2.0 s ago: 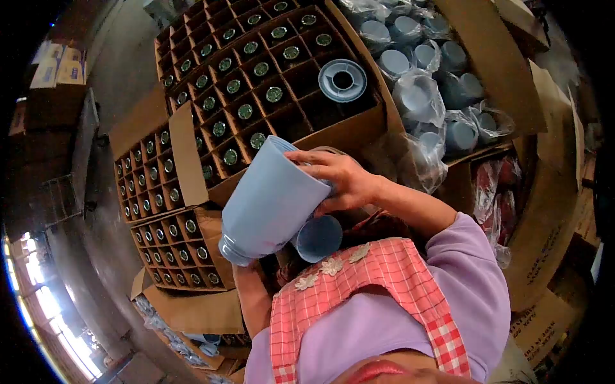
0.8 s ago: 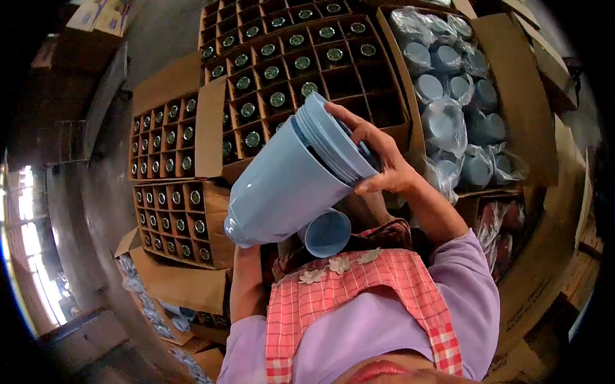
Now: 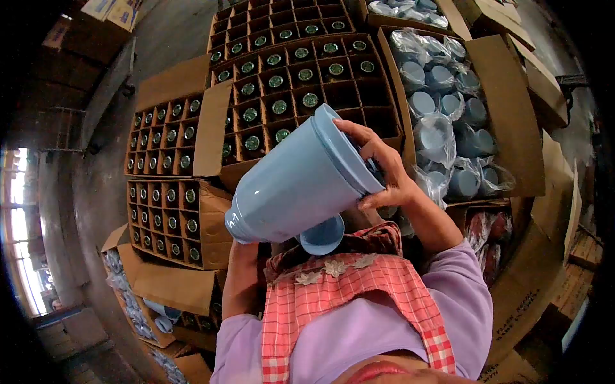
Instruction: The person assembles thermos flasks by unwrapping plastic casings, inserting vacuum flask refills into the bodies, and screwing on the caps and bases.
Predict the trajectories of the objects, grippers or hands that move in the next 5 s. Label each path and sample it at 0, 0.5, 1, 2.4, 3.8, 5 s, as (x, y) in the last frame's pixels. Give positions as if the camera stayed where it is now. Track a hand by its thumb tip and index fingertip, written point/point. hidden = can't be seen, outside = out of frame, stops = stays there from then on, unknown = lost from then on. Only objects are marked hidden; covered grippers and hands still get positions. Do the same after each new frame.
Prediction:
light blue thermos body: (296, 182) (297, 171) (298, 168) (302, 175) (327, 159) (361, 187)
round blue thermos base: (350, 150) (358, 119) (357, 114) (358, 121) (404, 125) (378, 121)
left hand: (243, 204)/(247, 186) (235, 199)/(240, 186) (242, 194)/(240, 183) (254, 195)/(244, 183) (250, 194)/(252, 187) (298, 298)/(291, 273)
right hand: (361, 210)/(364, 163) (363, 135)/(346, 126) (373, 132)/(355, 129) (377, 140)/(351, 137) (394, 138)/(394, 121) (393, 143)/(389, 125)

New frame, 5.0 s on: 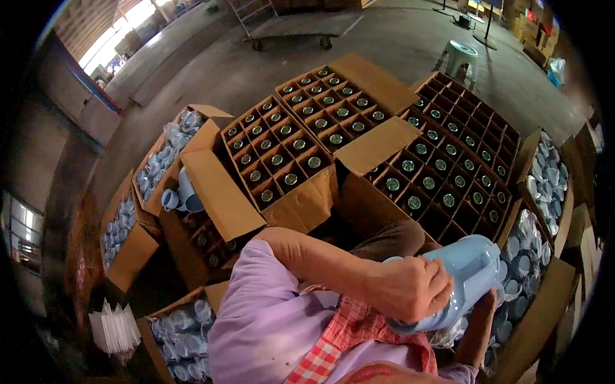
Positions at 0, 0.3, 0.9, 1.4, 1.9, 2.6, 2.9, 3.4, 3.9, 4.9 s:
light blue thermos body: (457, 279) (423, 288) (382, 241) (374, 235) (389, 237) (441, 253) stops
silver glass flask refill: hidden (379, 346) (412, 258) (403, 235) hidden hidden hidden hidden hidden hidden
round blue thermos base: (488, 254) (456, 233) hidden hidden hidden (455, 222) (457, 219) (467, 221) stops
light blue cup cap: (392, 261) (392, 261) (392, 261) (480, 255) (444, 261) (397, 298) (393, 296) (387, 299) hidden hidden
clear plastic bag: (448, 334) hidden hidden hidden hidden (451, 322) (455, 313) (474, 265) (490, 188) (490, 215)
left hand: (420, 303)/(444, 283) (412, 267)/(458, 237) (367, 190)/(370, 195) (361, 195)/(359, 200) (402, 201)/(397, 200) (429, 267)/(436, 269) (414, 258)/(426, 268) (431, 194)/(435, 184) (459, 216)/(462, 209) (442, 189)/(442, 191)
right hand: (488, 273)/(495, 262) (444, 240)/(443, 228) (400, 285)/(400, 266) (470, 288)/(498, 258) (447, 286)/(473, 251) (451, 340)/(457, 346) (448, 323)/(460, 325) (470, 269)/(467, 269) (509, 195)/(502, 185) (495, 251)/(490, 250)

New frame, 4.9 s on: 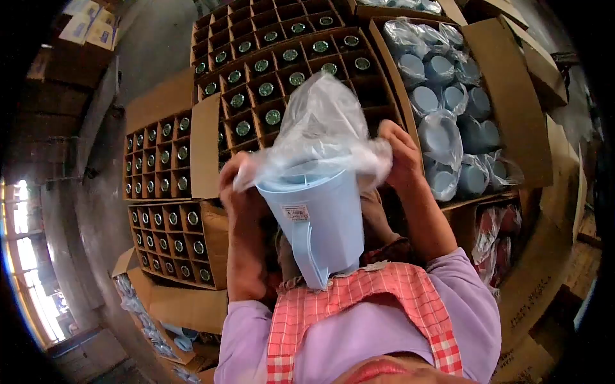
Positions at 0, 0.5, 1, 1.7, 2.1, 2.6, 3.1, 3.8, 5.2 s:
light blue thermos body: (317, 223) (317, 223) (351, 195) (480, 133) (458, 145) (454, 142) hidden hidden hidden
light blue cup cap: hidden hidden hidden (483, 125) (468, 140) (466, 135) stops
clear plastic bag: (319, 130) (327, 202) (347, 209) (494, 131) (477, 135) stops
light blue thermos body: hidden hidden hidden (495, 177) (495, 177) (478, 157) (446, 124) (337, 199) (318, 182)
clear plastic bag: (504, 171) (504, 171) (504, 171) (504, 171) (504, 171) (495, 162) (468, 130) (332, 216) (422, 145)
left hand: (250, 161)/(254, 160) (289, 284)/(293, 279) (296, 302)/(294, 293) (307, 234)/(309, 220) (307, 222)/(309, 212) (301, 212)/(302, 205) (395, 141)/(413, 153) (264, 185)/(300, 166) (270, 177)/(273, 167)
right hand: (385, 137)/(377, 141) (376, 246)/(368, 241) (354, 228)/(351, 222) (489, 153)/(487, 152) (484, 152)/(483, 147) (502, 132)/(500, 134) (536, 189)/(521, 172) (352, 171)/(349, 152) (415, 145)/(415, 138)

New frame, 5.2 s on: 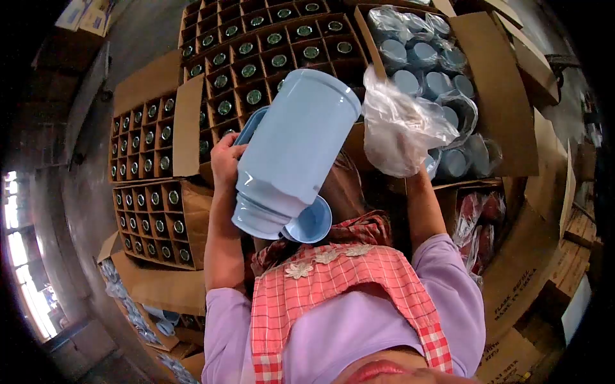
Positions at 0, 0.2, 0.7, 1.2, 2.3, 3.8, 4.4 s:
light blue thermos body: (291, 154) (254, 148) (262, 162) (262, 148) (226, 112) (208, 133) (209, 152)
round blue thermos base: (327, 84) (279, 70) (289, 93) (302, 84) (254, 68) (345, 78) (345, 78)
clear plastic bag: (402, 127) (366, 124) (343, 195) (348, 195) stops
silver glass flask refill: hidden hidden hidden hidden hidden (274, 78) (326, 187)
left hand: (243, 146)/(246, 137) (226, 154)/(231, 147) (216, 162)/(221, 155) (194, 163)/(204, 136) (172, 153)/(172, 143) (170, 167)/(180, 160) (159, 165)/(171, 151)
right hand: (391, 122)/(392, 116) (345, 139)/(339, 126) (334, 181)/(324, 168) (295, 75)/(294, 82) (283, 69)/(272, 59) (278, 80)/(271, 65) (271, 97)/(268, 98)

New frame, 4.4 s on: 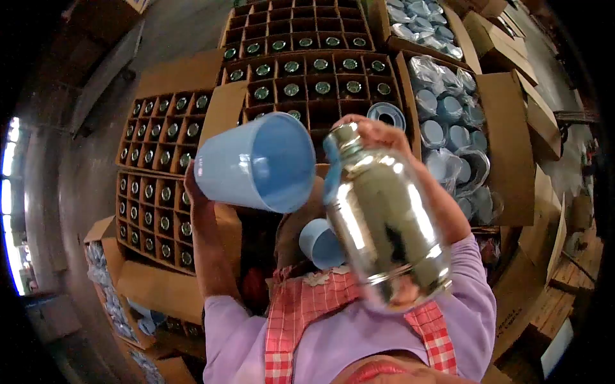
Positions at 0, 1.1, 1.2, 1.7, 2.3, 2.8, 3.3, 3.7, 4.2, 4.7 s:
light blue thermos body: (252, 163) (277, 190) (283, 186) (340, 172) (350, 193) (302, 182) (275, 168) (285, 168) (295, 172) (300, 171)
round blue thermos base: (386, 117) (386, 117) (386, 117) (386, 117) (386, 117) (386, 117) (387, 121) (373, 99) (364, 141) (364, 148)
silver glass flask refill: (386, 221) (322, 191) (319, 189) (306, 182) (342, 211) (311, 177) (292, 157) (314, 151) hidden hidden
left hand: (192, 162)/(207, 151) (210, 191)/(225, 179) (210, 194)/(216, 172) (307, 237)/(202, 172) (322, 261)/(264, 199) (226, 191)/(231, 169) (236, 178)/(245, 171) (241, 174)/(250, 165) (242, 184)/(254, 169) (245, 188)/(259, 177)
right hand: (358, 132)/(343, 130) (334, 226)/(335, 169) (355, 200)/(357, 149) (384, 162)/(367, 148) (370, 165)/(354, 155) (350, 167)/(335, 154) (382, 143)/(388, 127) (389, 124)/(376, 102) (383, 202)/(373, 152) (381, 219)/(374, 164)

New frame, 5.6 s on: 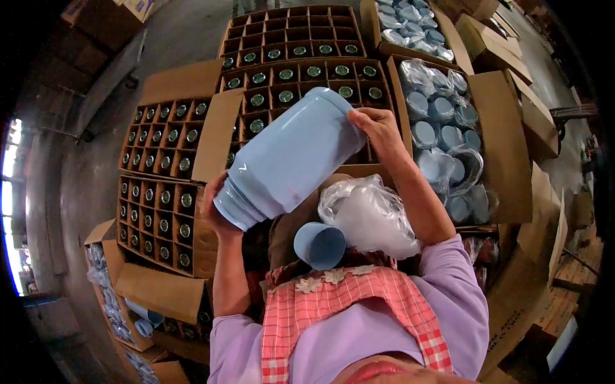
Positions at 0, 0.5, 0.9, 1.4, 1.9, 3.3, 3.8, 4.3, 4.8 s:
light blue thermos body: (290, 158) (294, 158) (287, 167) (294, 159) (303, 165) (366, 236) (229, 166) (253, 156) (317, 136)
round blue thermos base: (340, 108) (337, 106) (343, 140) (363, 127) (370, 137) (387, 192) (169, 134) (187, 148) (273, 106)
light blue cup cap: (320, 245) (320, 245) (320, 245) (320, 245) (320, 245) (320, 245) (323, 244) (340, 148) (404, 179)
silver glass flask refill: hidden hidden hidden hidden hidden hidden (292, 192) (321, 165) hidden
left hand: (218, 186)/(223, 172) (238, 186)/(231, 168) (232, 183)/(245, 174) (225, 179)/(235, 166) (239, 183)/(245, 172) (333, 204)/(348, 180) (202, 184)/(212, 171) (228, 182)/(233, 170) (303, 160)/(306, 156)
right hand: (349, 116)/(345, 113) (353, 108)/(343, 117) (352, 146)/(341, 124) (357, 130)/(355, 122) (370, 143)/(364, 129) (399, 223)/(395, 194) (332, 223)/(322, 215) (351, 165)/(362, 125) (418, 190)/(416, 171)

